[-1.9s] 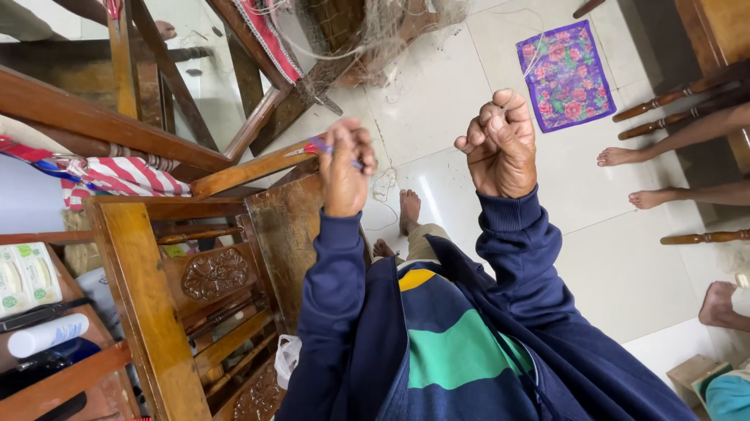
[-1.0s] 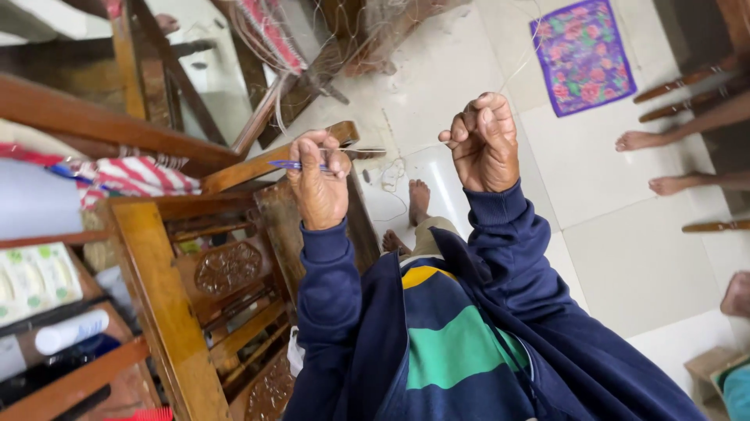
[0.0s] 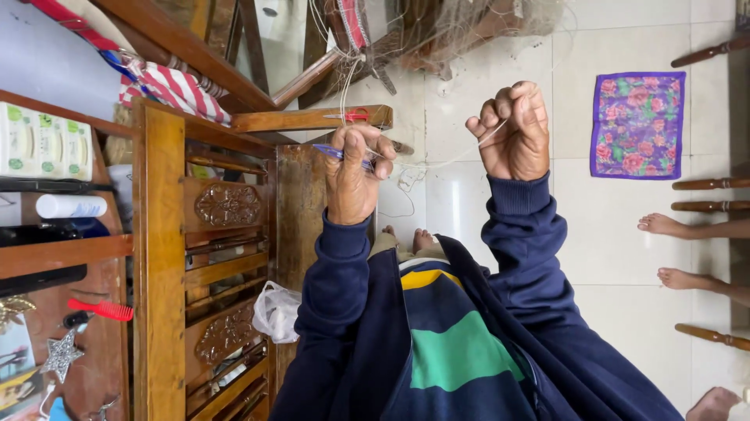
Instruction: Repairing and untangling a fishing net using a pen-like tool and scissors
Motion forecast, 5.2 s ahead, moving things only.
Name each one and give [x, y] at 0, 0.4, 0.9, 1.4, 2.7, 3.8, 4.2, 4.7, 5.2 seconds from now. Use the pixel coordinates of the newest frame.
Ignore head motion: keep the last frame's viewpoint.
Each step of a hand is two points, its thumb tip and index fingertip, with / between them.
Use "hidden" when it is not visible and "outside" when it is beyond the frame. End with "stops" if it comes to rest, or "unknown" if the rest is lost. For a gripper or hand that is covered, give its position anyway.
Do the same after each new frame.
purple pen-like netting needle: [343, 156] [372, 162] [383, 165] [372, 170] [360, 182] [363, 157] [363, 152] [369, 138] [358, 144]
white fishing line: [429, 164] [440, 165] [432, 170] [430, 177] [411, 183] [412, 173] [418, 166] [434, 128] [437, 135]
left hand: [352, 134]/[375, 134] [382, 139]/[403, 141] [397, 143]/[417, 148] [384, 146]/[403, 155] [363, 158]/[380, 168] [376, 136]/[390, 150] [381, 128]/[392, 135] [385, 114]/[387, 111] [378, 111]/[379, 110]
right hand: [520, 101]/[514, 91] [503, 127]/[500, 97] [445, 154]/[438, 135] [444, 154]/[444, 158] [427, 153]/[426, 150] [420, 163]/[423, 150] [446, 154]/[446, 156] [478, 130]/[475, 136] [494, 127]/[493, 131]

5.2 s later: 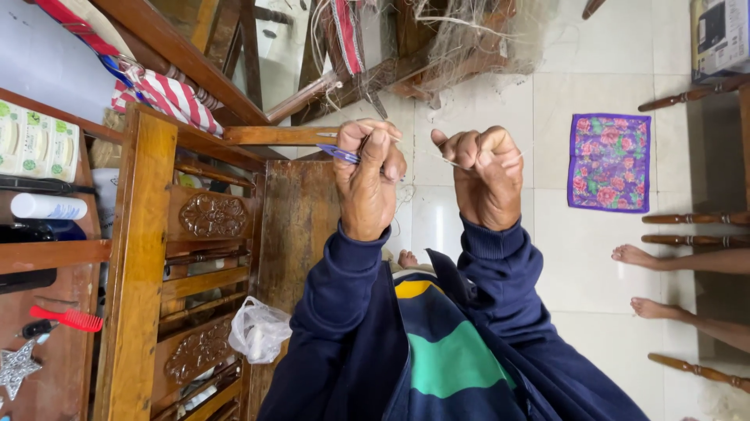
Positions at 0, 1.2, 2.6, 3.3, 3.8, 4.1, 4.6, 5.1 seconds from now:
purple pen-like netting needle: [356, 159] [398, 160] [411, 169] [406, 156] [384, 159] [384, 158] [373, 157] [367, 152]
white fishing line: [431, 154] [443, 175] [457, 174] [453, 167] [443, 160] [440, 168] [438, 163] [428, 161]
left hand: [377, 128]/[378, 128] [431, 151]/[434, 154] [423, 171]/[436, 154] [426, 143]/[429, 154] [388, 138]/[393, 145] [386, 138]/[391, 149] [370, 133]/[380, 142] [359, 129]/[373, 136]
right hand: [484, 150]/[483, 154] [483, 143]/[486, 148] [506, 140]/[507, 146] [510, 138]/[508, 145] [506, 136]/[503, 141] [503, 137]/[501, 143] [499, 137]/[496, 144] [489, 147]/[485, 152]

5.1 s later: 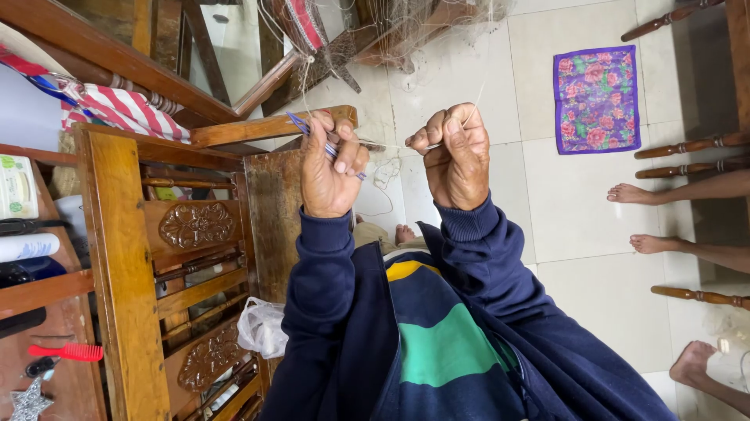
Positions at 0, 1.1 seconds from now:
purple pen-like netting needle: [326, 145] [376, 163]
white fishing line: [391, 145] [419, 163]
left hand: [313, 121]/[329, 127] [407, 166]/[403, 166]
right hand: [453, 120]/[450, 126] [454, 136]/[450, 143]

